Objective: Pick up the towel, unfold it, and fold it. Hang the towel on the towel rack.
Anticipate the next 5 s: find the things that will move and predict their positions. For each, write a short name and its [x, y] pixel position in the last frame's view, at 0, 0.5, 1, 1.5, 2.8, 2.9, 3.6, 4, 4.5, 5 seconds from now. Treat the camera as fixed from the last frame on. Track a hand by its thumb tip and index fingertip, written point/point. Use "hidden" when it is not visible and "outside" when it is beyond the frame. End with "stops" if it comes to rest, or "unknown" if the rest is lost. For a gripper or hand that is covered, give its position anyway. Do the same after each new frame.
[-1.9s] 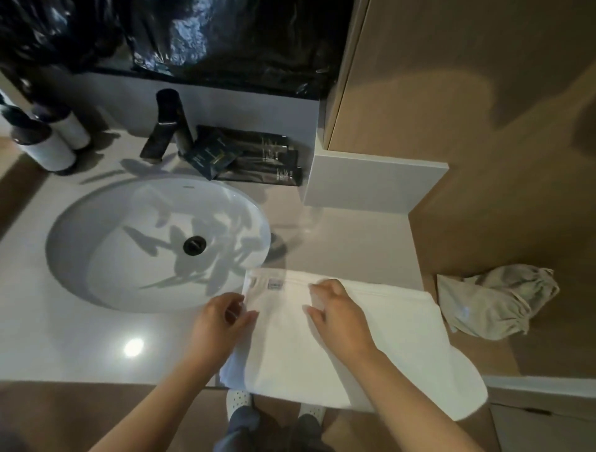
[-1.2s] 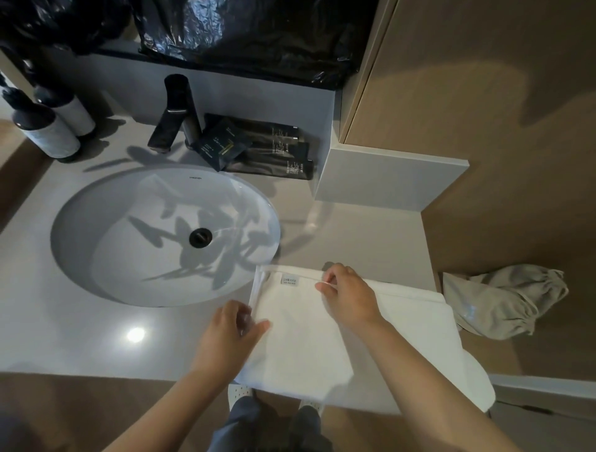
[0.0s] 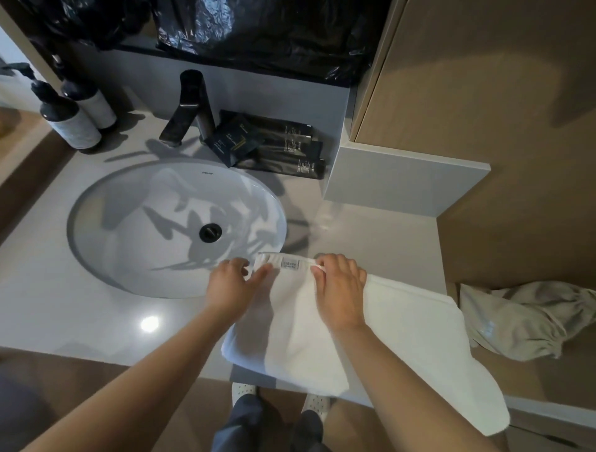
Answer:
white folded towel with a small label: [368, 331] [368, 331] [339, 330] [345, 329] [380, 347] [379, 346] [429, 305] [525, 172] hidden hidden
left hand: [269, 264]/[250, 272] [240, 252]/[231, 267] [256, 252]/[244, 231] [377, 338]/[380, 291] [468, 310]/[448, 280] [470, 308]/[447, 284] [575, 187]/[552, 198] outside unknown
right hand: [319, 265]/[318, 262] [311, 286]/[328, 258] [335, 282]/[345, 253] [423, 356]/[446, 329] [488, 387]/[475, 385] [487, 387]/[470, 384] [593, 311]/[560, 293] outside unknown

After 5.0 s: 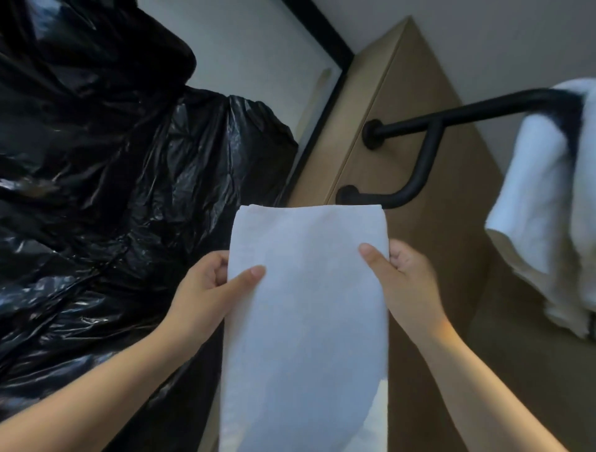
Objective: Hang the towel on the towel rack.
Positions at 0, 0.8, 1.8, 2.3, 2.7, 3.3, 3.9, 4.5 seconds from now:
white folded towel with a small label: [305, 340] [335, 305] [396, 213] [396, 215] [392, 215] [395, 218] [401, 222] [382, 222]
left hand: [268, 269]/[249, 258] [312, 240]/[311, 221] [417, 107]/[408, 128] [381, 142]/[375, 169] [377, 141]/[372, 164] [380, 142]/[373, 164] [392, 117]/[382, 140] [381, 129]/[378, 153]
right hand: [364, 244]/[361, 258] [396, 247]/[386, 204] [478, 82]/[493, 90] [469, 81]/[490, 107] [476, 76]/[501, 95] [451, 149]/[480, 93] [477, 90]/[495, 82] [473, 76]/[498, 89]

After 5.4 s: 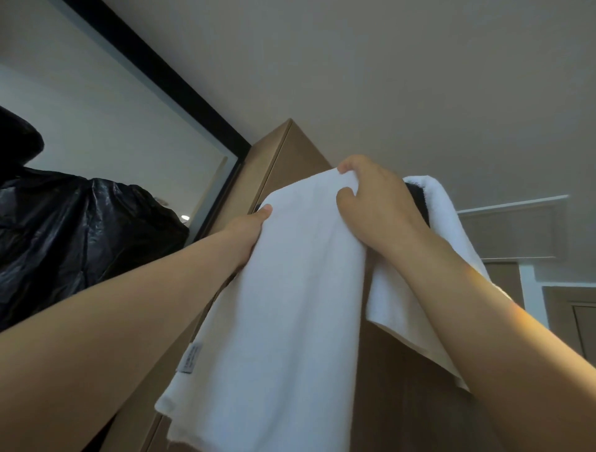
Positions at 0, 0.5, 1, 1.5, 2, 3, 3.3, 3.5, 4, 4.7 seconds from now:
white folded towel with a small label: [289, 312] [294, 297] [305, 297] [303, 295] [302, 279] [300, 264] [299, 266] [307, 264] [301, 257] [305, 259]
left hand: [272, 202]/[269, 223] [279, 192]/[272, 213] [268, 228]/[278, 243] [269, 234]/[273, 245] [264, 210]/[261, 224] [270, 223]/[269, 240] [269, 228]/[268, 242] [260, 227]/[273, 245] [265, 217]/[268, 235] [261, 214]/[265, 236]
right hand: [354, 188]/[340, 163] [339, 175]/[364, 175] [338, 181]/[362, 184] [339, 197]/[364, 161] [346, 195]/[349, 157] [350, 184]/[367, 181] [346, 205]/[370, 170] [356, 218]/[372, 171] [341, 198]/[355, 159] [337, 198]/[346, 177]

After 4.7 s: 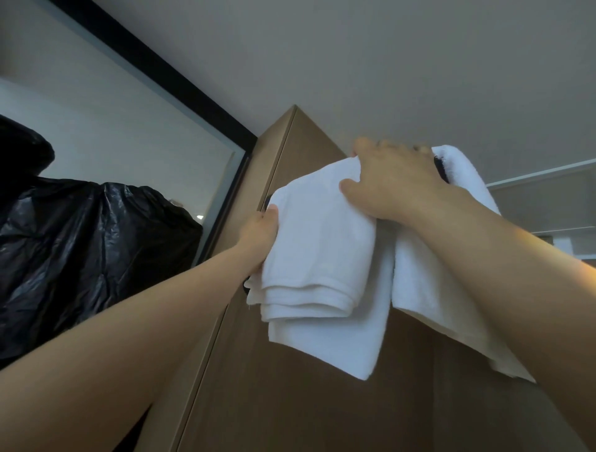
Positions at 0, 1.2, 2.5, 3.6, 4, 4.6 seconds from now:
white folded towel with a small label: [321, 247] [333, 240] [330, 236] [321, 244] [320, 243] [325, 244]
left hand: [272, 204]/[278, 227] [332, 236]/[334, 221] [362, 315]/[338, 265] [265, 296]/[282, 313] [256, 269]/[296, 291] [265, 274]/[289, 286]
right hand: [349, 179]/[358, 157] [375, 274]/[375, 251] [370, 280]/[362, 267] [346, 299]/[346, 299] [346, 299]/[341, 294] [358, 295]/[361, 308]

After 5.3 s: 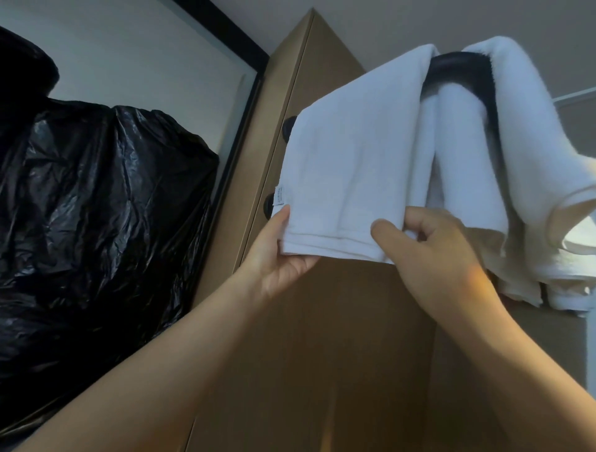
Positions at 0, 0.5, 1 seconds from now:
right hand: [378, 221]/[396, 251] [382, 225]/[421, 211] [365, 205]/[377, 216]

